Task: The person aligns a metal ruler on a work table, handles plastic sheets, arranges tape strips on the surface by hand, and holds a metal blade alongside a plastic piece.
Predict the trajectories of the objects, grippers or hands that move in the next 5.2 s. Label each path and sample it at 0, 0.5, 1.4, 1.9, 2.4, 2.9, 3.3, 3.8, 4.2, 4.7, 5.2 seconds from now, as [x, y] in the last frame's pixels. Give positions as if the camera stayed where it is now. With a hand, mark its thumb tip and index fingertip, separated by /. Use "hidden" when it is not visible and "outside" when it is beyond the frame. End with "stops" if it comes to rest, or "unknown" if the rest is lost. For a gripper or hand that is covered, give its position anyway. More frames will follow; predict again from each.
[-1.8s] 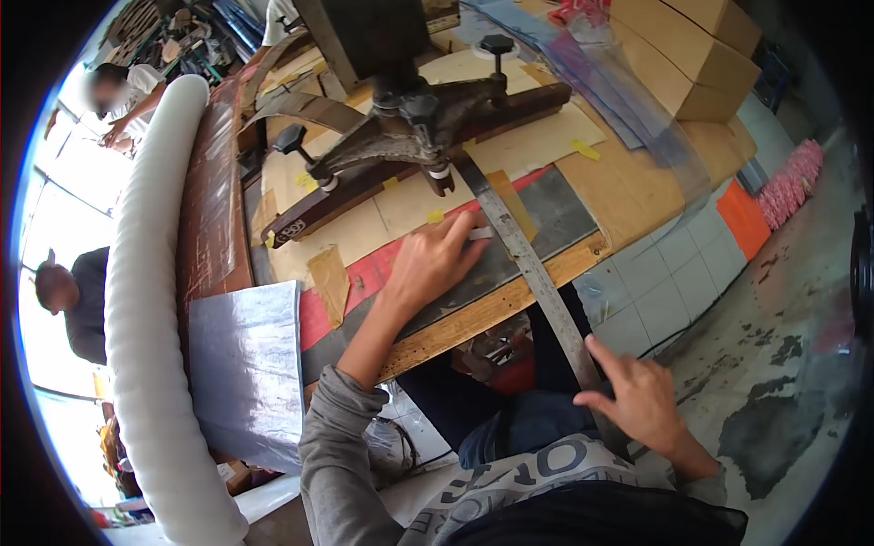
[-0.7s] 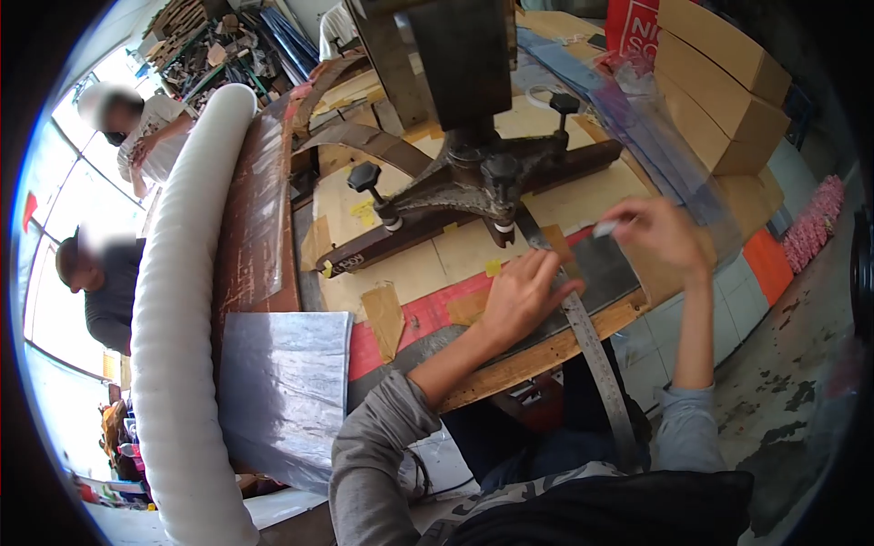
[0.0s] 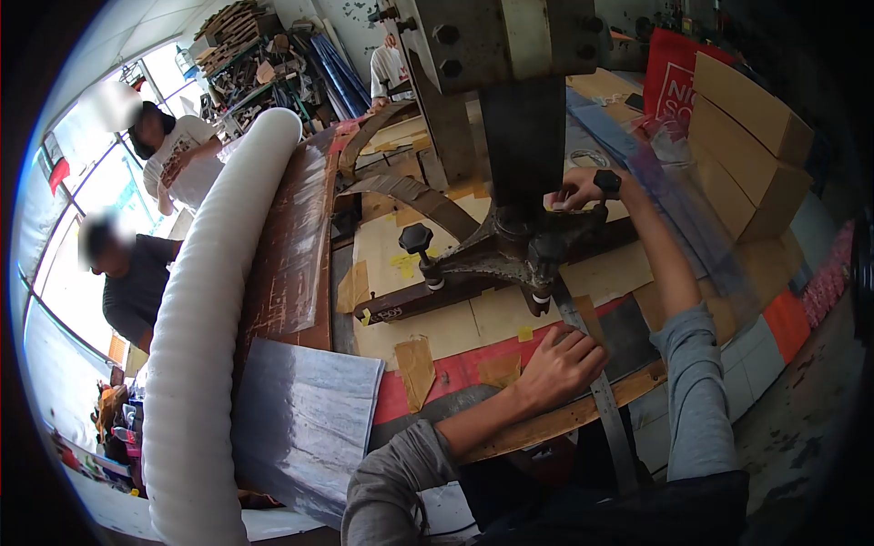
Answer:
left hand: [601, 362]/[595, 356] [602, 366]/[602, 363] [589, 347]/[585, 338] [585, 343]/[584, 337] [587, 345]/[586, 338] [582, 349]/[585, 341] stops
right hand: [565, 209]/[556, 204] [645, 185]/[641, 174] [566, 220]/[556, 215] [553, 234]/[537, 226] [551, 231]/[538, 222] [550, 235]/[537, 229] [549, 235]/[536, 230] [549, 225]/[535, 220] [551, 228]/[539, 225] stops

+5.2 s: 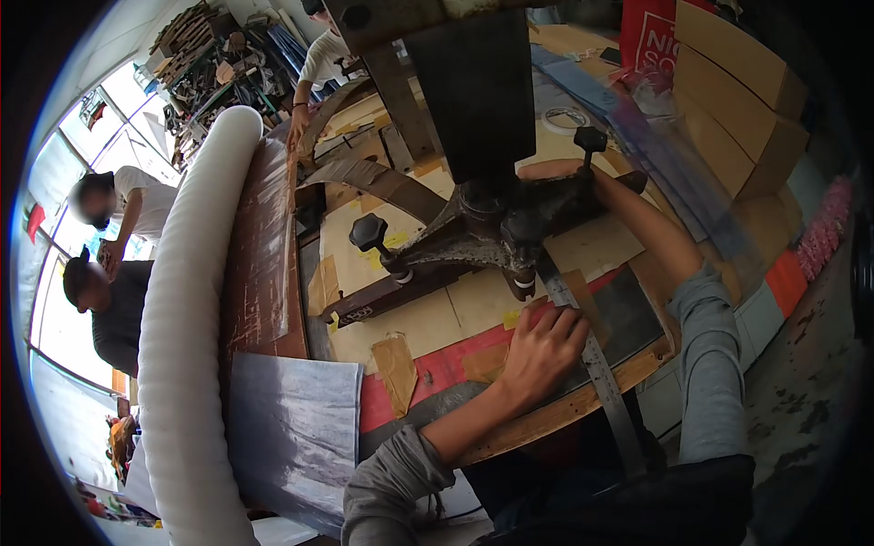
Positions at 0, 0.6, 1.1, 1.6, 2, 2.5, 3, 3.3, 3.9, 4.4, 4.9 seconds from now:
right hand: [529, 200]/[519, 198] [530, 202]/[522, 200] [530, 202]/[523, 201] [530, 201]/[525, 202] [529, 205]/[526, 205] [530, 205]/[528, 205] [529, 203]/[529, 204] [529, 203]/[530, 205] [528, 206]/[531, 208] [526, 208]/[531, 209] [522, 214]/[528, 216]

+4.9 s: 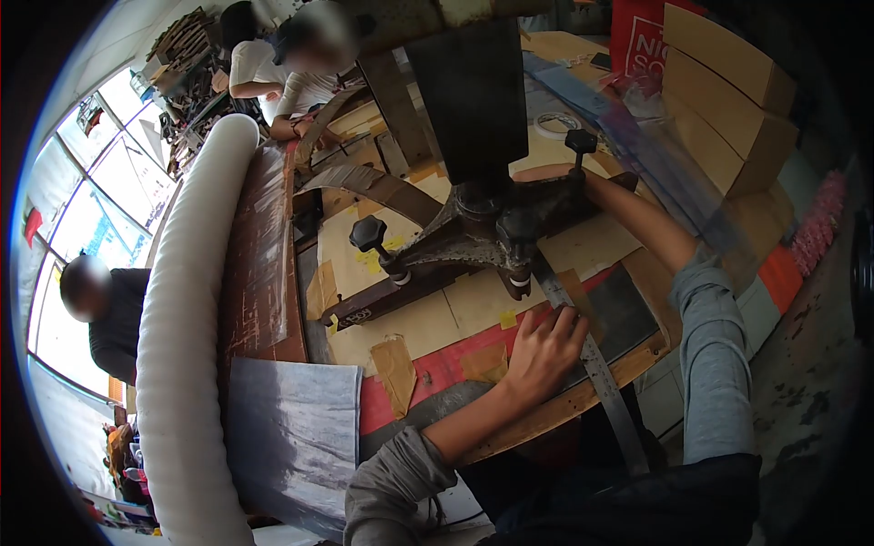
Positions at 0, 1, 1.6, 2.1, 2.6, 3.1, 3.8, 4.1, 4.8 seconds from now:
long steel ruler: [591, 355] [608, 394] [616, 413] [623, 430] [612, 407] [605, 395] [597, 372] [594, 367] [598, 374]
left hand: [571, 338]/[579, 322] [575, 330]/[577, 321] [547, 403]/[551, 375] [537, 406]/[536, 383] [528, 404]/[526, 383] [523, 403]/[516, 379] stops
right hand: [516, 217]/[522, 219] [627, 448]/[606, 436] [626, 448]/[609, 435] [625, 449]/[607, 436] [627, 447]/[608, 437] [628, 447]/[608, 438] [628, 446]/[607, 435] [626, 446]/[604, 438] [626, 443]/[617, 435]

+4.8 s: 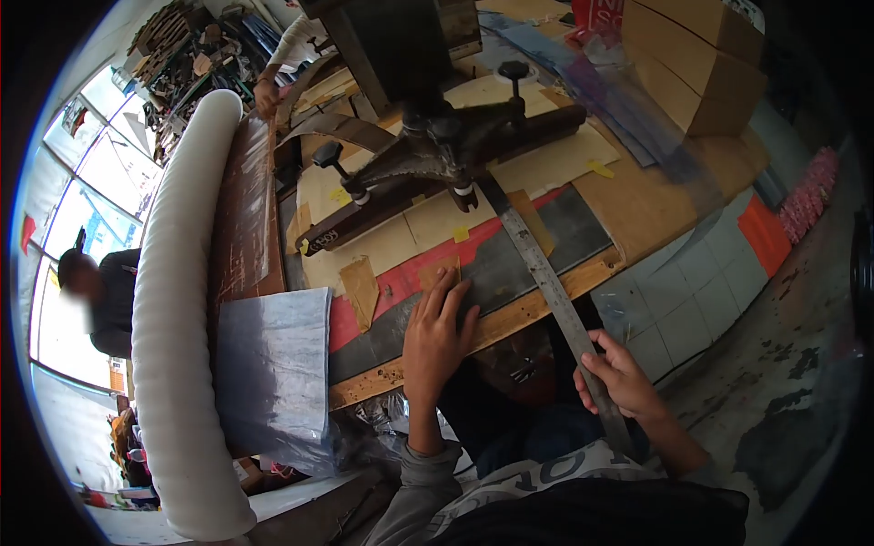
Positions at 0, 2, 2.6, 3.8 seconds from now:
right hand: [583, 354]/[575, 348] [584, 354]/[577, 314] stops

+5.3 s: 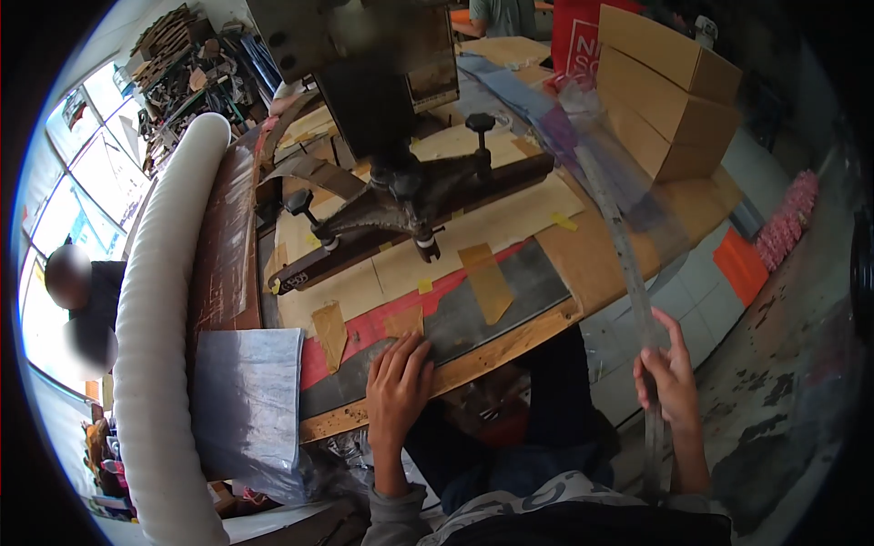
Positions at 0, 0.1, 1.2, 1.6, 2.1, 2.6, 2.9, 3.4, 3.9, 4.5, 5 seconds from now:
long steel ruler: [634, 280] [629, 228] hidden hidden hidden hidden hidden hidden hidden hidden hidden
long clear plastic strip: [664, 232] [664, 232] [664, 232] [664, 232] [664, 232] [664, 232] [664, 232] [664, 232] [664, 232] [642, 265] [636, 292]
left hand: [425, 364]/[425, 345] [423, 367]/[423, 350] [354, 406]/[354, 398] [341, 399]/[342, 392] [339, 407]/[343, 396] [319, 401]/[327, 394] [262, 328]/[261, 332] [239, 284]/[238, 294] unknown
right hand: [641, 346]/[648, 306] [638, 267]/[638, 234] [618, 227]/[614, 220] [598, 242]/[596, 236] [598, 242]/[595, 237] [565, 278]/[558, 276] outside outside unknown

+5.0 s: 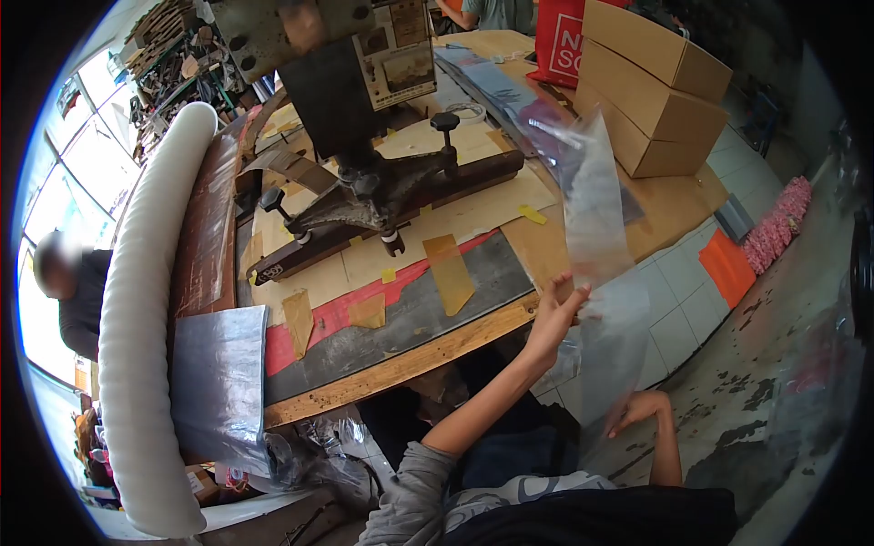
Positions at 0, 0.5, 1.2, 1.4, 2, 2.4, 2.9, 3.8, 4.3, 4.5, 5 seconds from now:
long clear plastic strip: [606, 289] [538, 361] [441, 332] [441, 323] [473, 284] [444, 312] [291, 409] [247, 495] [242, 520] [289, 440] [472, 377]
left hand: [584, 294]/[576, 281] [529, 414]/[533, 356] [405, 340]/[406, 284] [396, 314]/[409, 281] [403, 321]/[400, 258] [418, 317]/[422, 275] [215, 396]/[197, 363] [158, 516]/[147, 507] outside/[147, 544] [257, 475]/[248, 453] [489, 417]/[426, 364]
right hand: [613, 430]/[608, 426] [566, 396]/[544, 350] [514, 412]/[495, 379] [505, 366]/[505, 346] [522, 323]/[528, 318] [503, 334]/[497, 307] [471, 394]/[454, 361] [424, 457]/[410, 428] [417, 387]/[421, 373] [435, 417]/[428, 403] [468, 439]/[465, 382]

